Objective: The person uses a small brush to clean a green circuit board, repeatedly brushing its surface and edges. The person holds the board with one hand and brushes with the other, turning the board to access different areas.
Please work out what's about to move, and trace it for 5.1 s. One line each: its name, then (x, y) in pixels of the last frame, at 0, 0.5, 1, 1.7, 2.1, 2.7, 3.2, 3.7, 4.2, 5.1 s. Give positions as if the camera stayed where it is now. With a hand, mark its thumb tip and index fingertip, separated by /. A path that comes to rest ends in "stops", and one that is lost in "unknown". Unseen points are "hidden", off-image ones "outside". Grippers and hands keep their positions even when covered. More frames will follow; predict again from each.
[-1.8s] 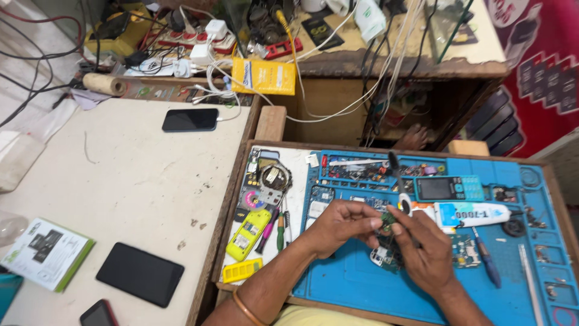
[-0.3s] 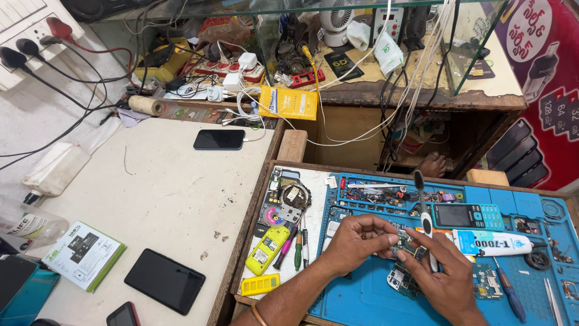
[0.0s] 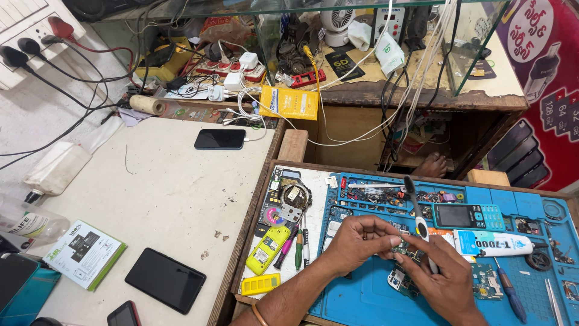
left hand: (395, 240)/(398, 235) (396, 251)/(404, 236) (395, 247)/(401, 235) (396, 247)/(402, 235) (395, 249)/(399, 229) (396, 247)/(401, 242) (394, 239)/(400, 239) (395, 242)/(400, 243) (395, 238)/(396, 242) (397, 246)/(399, 250)
right hand: (399, 260)/(405, 234) (402, 261)/(411, 241) (402, 263)/(408, 241) (399, 263)/(408, 240) (396, 267)/(402, 239) (395, 269)/(403, 247) (399, 265)/(410, 236) (405, 258)/(408, 246) (401, 261)/(408, 234) (400, 261)/(409, 234)

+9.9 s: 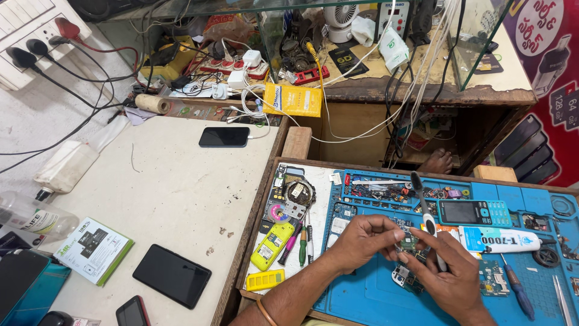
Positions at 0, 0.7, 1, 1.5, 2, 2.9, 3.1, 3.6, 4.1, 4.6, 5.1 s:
left hand: (399, 234)/(401, 238) (399, 234)/(402, 237) (398, 234)/(399, 239) (402, 241)/(405, 245) (401, 239)/(401, 246) (403, 241)/(396, 246) (402, 241)/(401, 238) (403, 238)/(403, 240) (403, 236)/(403, 242) (402, 239)/(410, 232) (399, 239)/(403, 219)
right hand: (405, 259)/(413, 229) (408, 257)/(418, 237) (407, 258)/(415, 234) (407, 257)/(415, 233) (409, 255)/(413, 230) (414, 251)/(416, 241) (417, 250)/(419, 241) (413, 250)/(418, 239) (412, 252)/(416, 242) (412, 255)/(418, 239) (408, 258)/(416, 229)

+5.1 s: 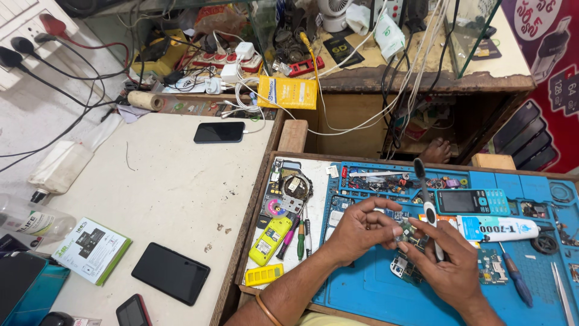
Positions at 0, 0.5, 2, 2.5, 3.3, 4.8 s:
green circuit board: (410, 234) (410, 237) (408, 246) (409, 245) (405, 243) (408, 240)
black and white toothbrush: (429, 208) (423, 210) (420, 215) (420, 215) (417, 219) (415, 214)
left hand: (395, 231)/(399, 211) (397, 234)/(399, 222) (399, 236)/(405, 235) (398, 233)/(404, 237) (395, 230)/(396, 233) (397, 240)/(398, 224)
right hand: (404, 249)/(412, 220) (400, 251)/(408, 221) (398, 255)/(408, 224) (402, 251)/(408, 224) (396, 255)/(406, 232) (397, 253)/(404, 223)

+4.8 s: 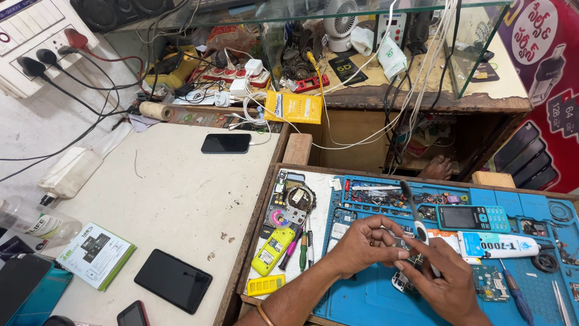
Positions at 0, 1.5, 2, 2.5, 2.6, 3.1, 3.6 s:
black and white toothbrush: (419, 227) (429, 224) (431, 225) (428, 226) (428, 226) (432, 225) (433, 224)
left hand: (401, 253)/(402, 237) (399, 244)/(402, 238) (396, 243)/(403, 234) (398, 244)/(405, 234) (398, 241)/(404, 232) (395, 236)/(399, 240) (395, 233)/(401, 239)
right hand: (400, 266)/(408, 236) (405, 265)/(411, 241) (409, 263)/(415, 235) (408, 264)/(413, 235) (410, 261)/(413, 235) (412, 258)/(417, 235) (412, 257)/(419, 233)

